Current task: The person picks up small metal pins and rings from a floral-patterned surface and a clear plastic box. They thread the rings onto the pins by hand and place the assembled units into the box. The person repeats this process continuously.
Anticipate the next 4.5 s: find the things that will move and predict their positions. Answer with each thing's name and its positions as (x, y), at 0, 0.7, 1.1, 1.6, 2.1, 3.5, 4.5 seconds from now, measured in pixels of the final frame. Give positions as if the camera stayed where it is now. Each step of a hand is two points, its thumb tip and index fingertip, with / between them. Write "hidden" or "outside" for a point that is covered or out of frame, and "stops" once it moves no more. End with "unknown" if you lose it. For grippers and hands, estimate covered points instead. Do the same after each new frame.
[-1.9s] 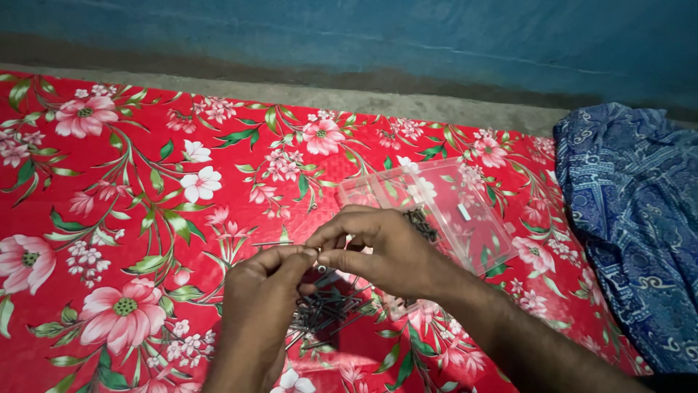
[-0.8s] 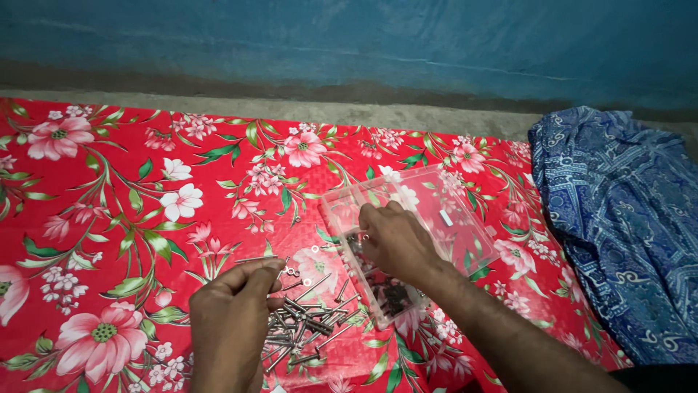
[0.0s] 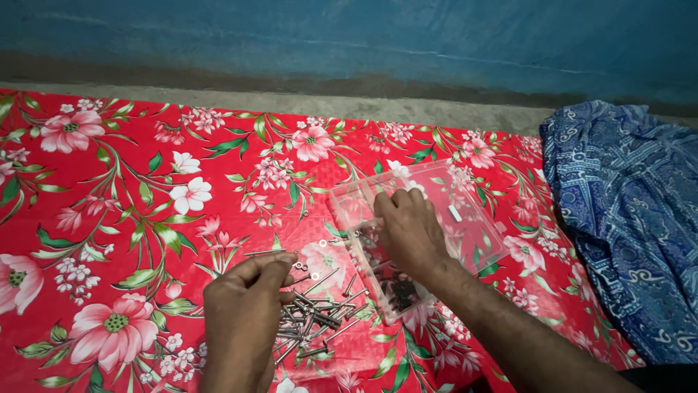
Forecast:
small metal ring: hidden hidden hidden hidden hidden (309, 242) (304, 256)
left hand: (285, 261)/(293, 257) (287, 260)/(293, 259) (261, 256)/(270, 251) (254, 254)/(260, 250) (258, 258)/(267, 253) (284, 257)/(283, 243) (294, 258)/(288, 245)
right hand: (384, 223)/(381, 210) (378, 228)/(381, 206) (365, 228)/(362, 219) (342, 289)/(315, 275) (345, 284)/(334, 276) (311, 250)/(306, 241) (313, 266)/(300, 252)

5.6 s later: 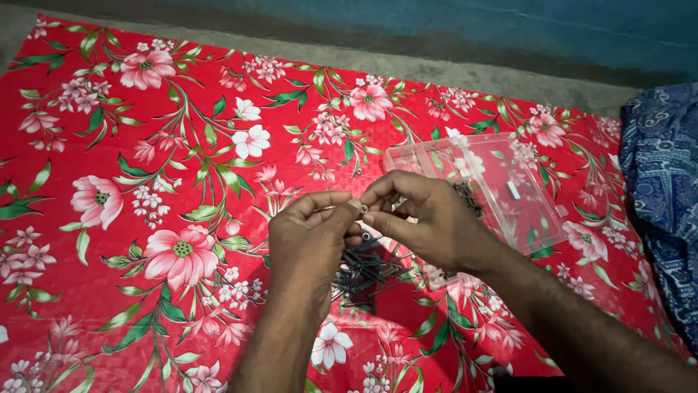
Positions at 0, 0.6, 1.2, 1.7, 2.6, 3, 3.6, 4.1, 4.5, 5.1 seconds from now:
short metal pin: hidden hidden hidden (362, 219) hidden hidden (360, 218) (365, 209) (369, 202) (375, 202)
left hand: (353, 204)/(349, 197) (358, 206)/(348, 197) (357, 207)/(347, 199) (354, 210)/(349, 194) (361, 210)/(352, 191) (354, 212)/(350, 192) (351, 207)/(346, 192) (354, 211)/(347, 190) (350, 212)/(348, 191) (372, 212)/(373, 183)
right hand: (371, 218)/(365, 206) (371, 218)/(364, 205) (372, 218)/(362, 206) (373, 217)/(366, 202) (373, 219)/(370, 204) (370, 221)/(373, 203) (370, 219)/(365, 202) (369, 218)/(368, 199) (376, 205)/(365, 190) (379, 206)/(370, 211)

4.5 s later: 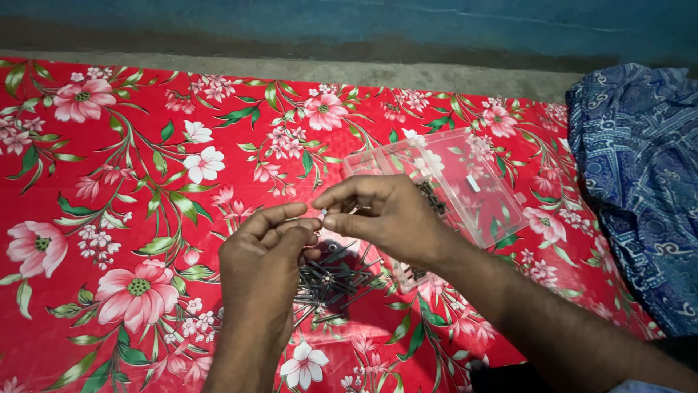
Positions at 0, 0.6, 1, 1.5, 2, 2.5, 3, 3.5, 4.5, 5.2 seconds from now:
short metal pin: (324, 217) (329, 217) (327, 214) (328, 216) (323, 218) (326, 218) (346, 207) (392, 174) hidden hidden
left hand: (306, 230)/(303, 208) (326, 229)/(323, 199) (328, 227)/(321, 204) (326, 228)/(322, 205) (322, 229)/(327, 202) (320, 227)/(328, 199) (310, 230)/(316, 202) (305, 231)/(304, 206) (307, 233)/(310, 220) (308, 232)/(311, 221)
right hand: (332, 220)/(320, 206) (334, 220)/(328, 226) (343, 212)/(332, 217) (343, 211)/(336, 218) (338, 212)/(331, 219) (340, 212)/(326, 212) (354, 206)/(351, 200) (401, 178)/(394, 177) (396, 199)/(394, 203) (397, 190)/(401, 186)

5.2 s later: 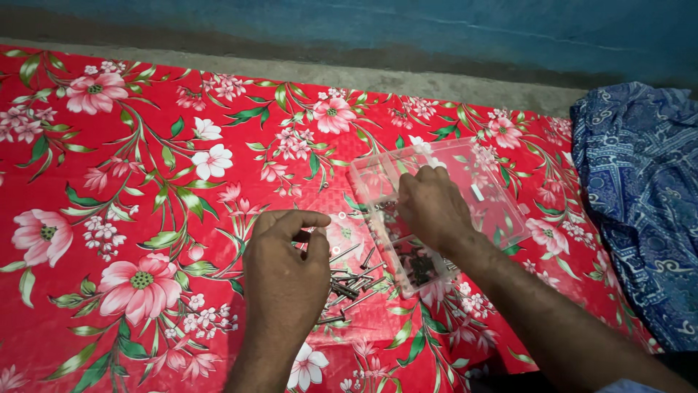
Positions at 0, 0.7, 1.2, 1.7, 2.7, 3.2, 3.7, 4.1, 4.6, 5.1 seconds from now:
left hand: (319, 232)/(322, 222) (308, 223)/(313, 210) (300, 220)/(303, 204) (298, 210)/(303, 194) (299, 200)/(297, 189) (275, 213)/(272, 206) (293, 215)/(291, 206) (300, 219)/(294, 211) (317, 229)/(313, 226) (310, 235)/(310, 220)
right hand: (404, 196)/(407, 192) (376, 256)/(370, 248) (383, 285)/(369, 266) (379, 279)/(364, 259) (378, 269)/(373, 264) (359, 285)/(349, 274) (333, 210)/(321, 197) (335, 223)/(327, 207) (347, 245)/(337, 235) (339, 229)/(335, 220)

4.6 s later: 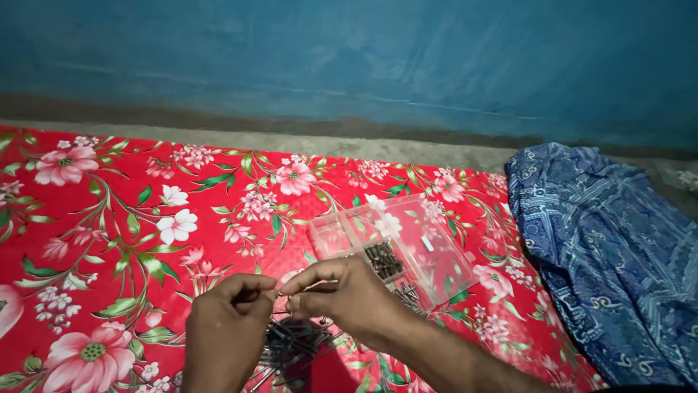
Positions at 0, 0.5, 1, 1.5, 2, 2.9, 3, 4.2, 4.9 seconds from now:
right hand: (298, 303)/(289, 293) (288, 288)/(286, 279) (282, 292)/(282, 280) (283, 294)/(278, 281) (284, 293)/(275, 277) (284, 292)/(292, 281) (283, 292)/(293, 281) (286, 295)/(275, 279) (284, 299)/(288, 281)

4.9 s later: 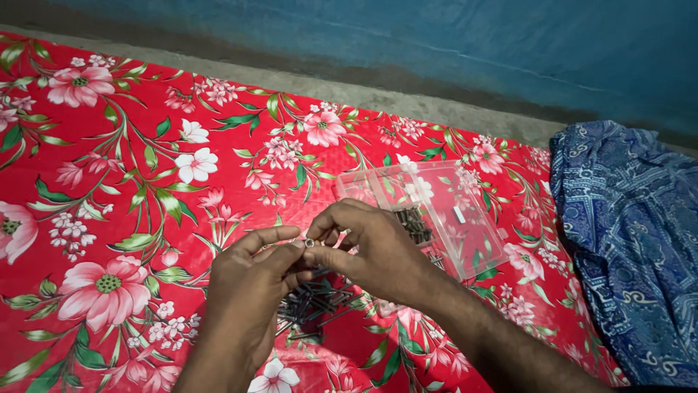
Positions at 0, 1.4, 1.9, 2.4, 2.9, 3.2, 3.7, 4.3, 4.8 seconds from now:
left hand: (295, 244)/(294, 232) (292, 247)/(296, 234) (304, 248)/(298, 232) (304, 240)/(299, 230) (326, 249)/(314, 223) (323, 244)/(311, 228) (322, 248)/(313, 219) (317, 249)/(316, 224) (315, 245)/(319, 220)
right hand: (311, 257)/(315, 239) (314, 256)/(319, 238) (317, 258)/(321, 239) (328, 232)/(317, 233) (331, 227)/(328, 237) (331, 227)/(327, 239) (332, 227)/(324, 237) (331, 234)/(326, 238) (327, 235)/(323, 238)

